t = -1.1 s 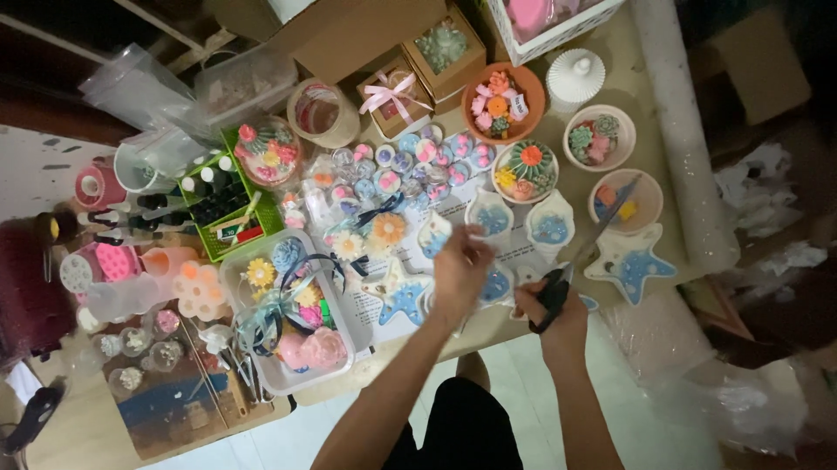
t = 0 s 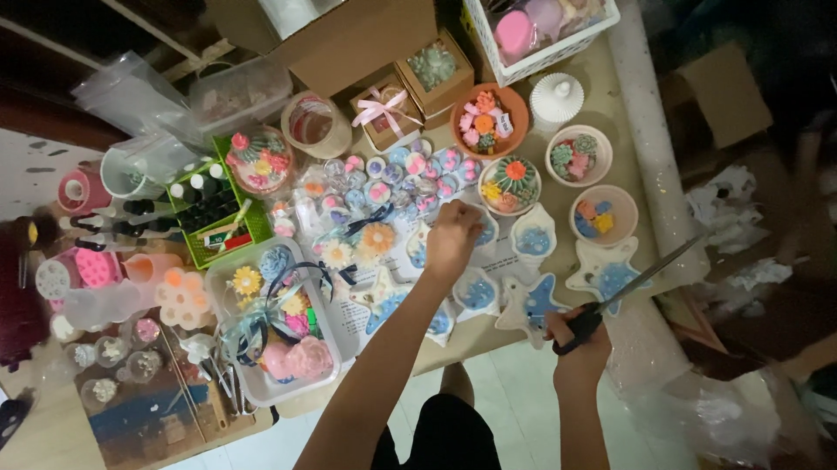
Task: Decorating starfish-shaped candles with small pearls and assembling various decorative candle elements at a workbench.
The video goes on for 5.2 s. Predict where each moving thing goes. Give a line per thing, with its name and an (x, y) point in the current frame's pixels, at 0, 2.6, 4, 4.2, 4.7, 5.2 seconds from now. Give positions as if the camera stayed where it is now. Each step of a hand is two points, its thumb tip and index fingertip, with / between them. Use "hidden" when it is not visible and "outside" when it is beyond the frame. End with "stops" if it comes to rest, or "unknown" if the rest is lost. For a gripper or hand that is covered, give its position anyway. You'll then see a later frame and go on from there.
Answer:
black-handled scissors: (609, 303) hidden (543, 325) stops
left hand: (479, 230)/(479, 218) (33, 175)/(40, 173) (523, 250)/(525, 239) (525, 249)/(524, 239) (523, 250)/(531, 234) (523, 248)/(521, 237)

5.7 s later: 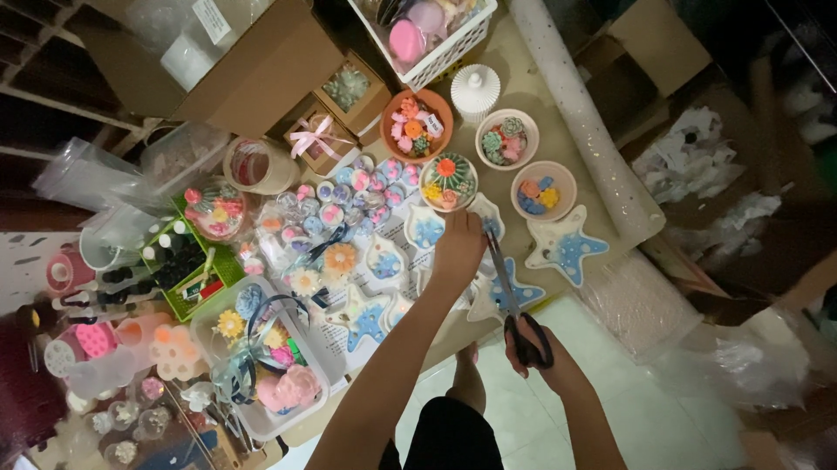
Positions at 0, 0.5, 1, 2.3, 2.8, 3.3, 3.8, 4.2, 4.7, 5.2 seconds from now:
black-handled scissors: (514, 307) (513, 302) (511, 291) (513, 288) (513, 287) (515, 287) (582, 289) (621, 312) (627, 323) (621, 325)
left hand: (484, 239)/(474, 224) (481, 239)/(474, 219) (479, 238)/(472, 222) (483, 230)/(477, 225) (481, 229)/(479, 224) (478, 223)/(477, 219) (523, 298)/(528, 297) (483, 235)/(481, 226) (476, 230)/(473, 219) (475, 224)/(470, 219)
right hand: (524, 316)/(511, 346) (522, 308)/(512, 339) (523, 299)/(516, 329) (511, 301)/(521, 325) (516, 300)/(516, 322) (523, 298)/(521, 325) (530, 311)/(545, 311) (563, 328)/(582, 330) (568, 340)/(589, 343) (562, 343)/(580, 346)

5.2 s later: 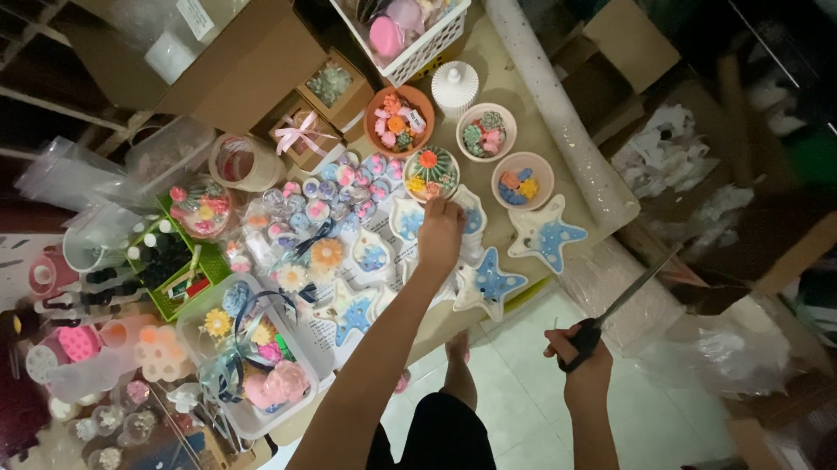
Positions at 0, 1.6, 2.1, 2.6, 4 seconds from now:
black-handled scissors: (607, 315) (299, 340) hidden hidden hidden
left hand: (464, 220)/(459, 215) (43, 401)/(27, 403) (43, 302)/(26, 302) (1, 315)/outside (131, 422)/(151, 408)
right hand: (551, 335)/(567, 337) (288, 362)/(299, 351) unknown

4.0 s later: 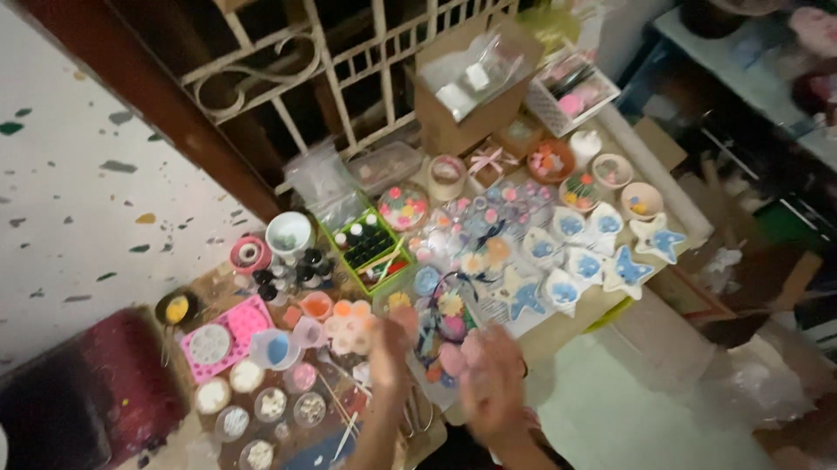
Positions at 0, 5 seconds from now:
right hand: (465, 370)/(473, 342) (566, 198)/(605, 167)

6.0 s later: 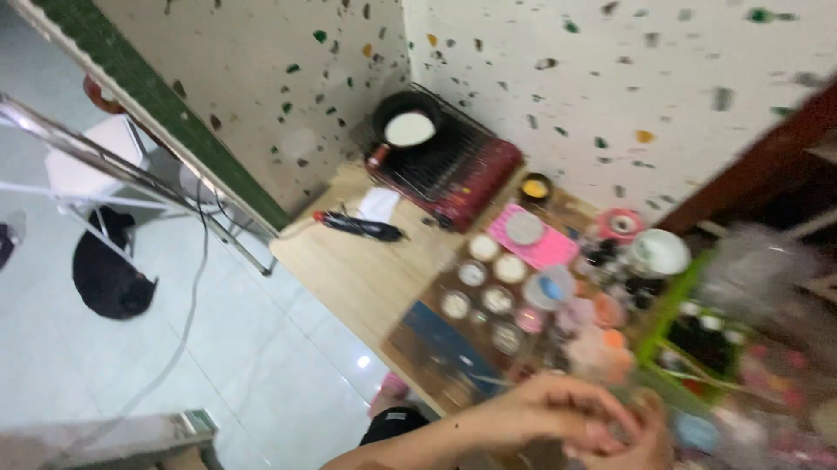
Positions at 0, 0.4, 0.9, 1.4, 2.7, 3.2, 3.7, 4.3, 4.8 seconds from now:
white pot with green cactus candle: (500, 340) (378, 246) (363, 214) (367, 219) (372, 226) stops
small orange wax flower: hidden (390, 246) (372, 215) (408, 230) hidden hidden hidden hidden hidden
small green wax succulent: hidden hidden hidden hidden (389, 238) (404, 265) hidden hidden hidden
small yellow wax flower: hidden (350, 236) hidden hidden (330, 188) stops
left hand: (584, 424)/(605, 426) (287, 228)/(308, 229) (316, 224)/(328, 225) (356, 229)/(357, 224) (359, 233)/(358, 221) (362, 246)/(364, 229) (358, 245)/(364, 221) (355, 232)/(364, 209) (360, 229)/(366, 217)
right hand: (545, 437)/(602, 397) (365, 269)/(402, 229) (355, 223)/(383, 206) (398, 229)/(419, 226) (381, 249)/(395, 235) (397, 271)/(412, 261) (394, 259)/(412, 239) (376, 236)/(390, 208) (378, 237)/(387, 210)

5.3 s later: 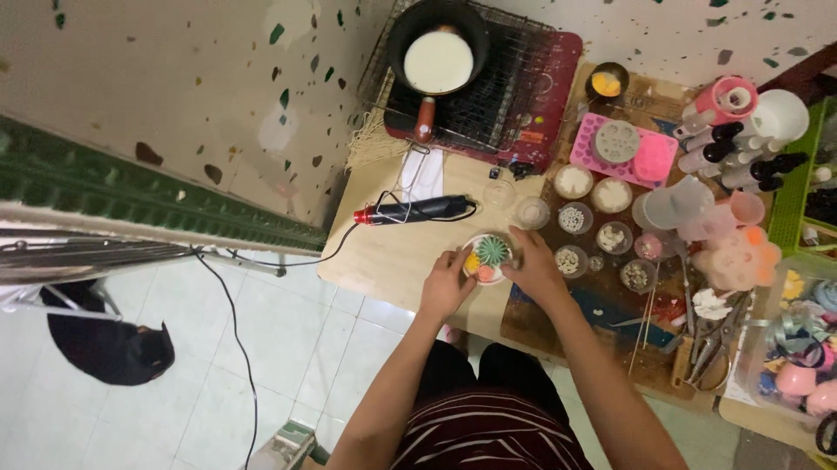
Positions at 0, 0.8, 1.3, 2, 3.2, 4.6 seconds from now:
wooden skewer: (640, 333) (647, 325) (626, 309) (587, 305) (594, 311) (603, 319)
right hand: (505, 269)/(513, 229) (632, 357)/(640, 358) (612, 333)/(610, 324) (561, 324)/(563, 319) (569, 330)/(571, 325) (577, 339)/(578, 334)

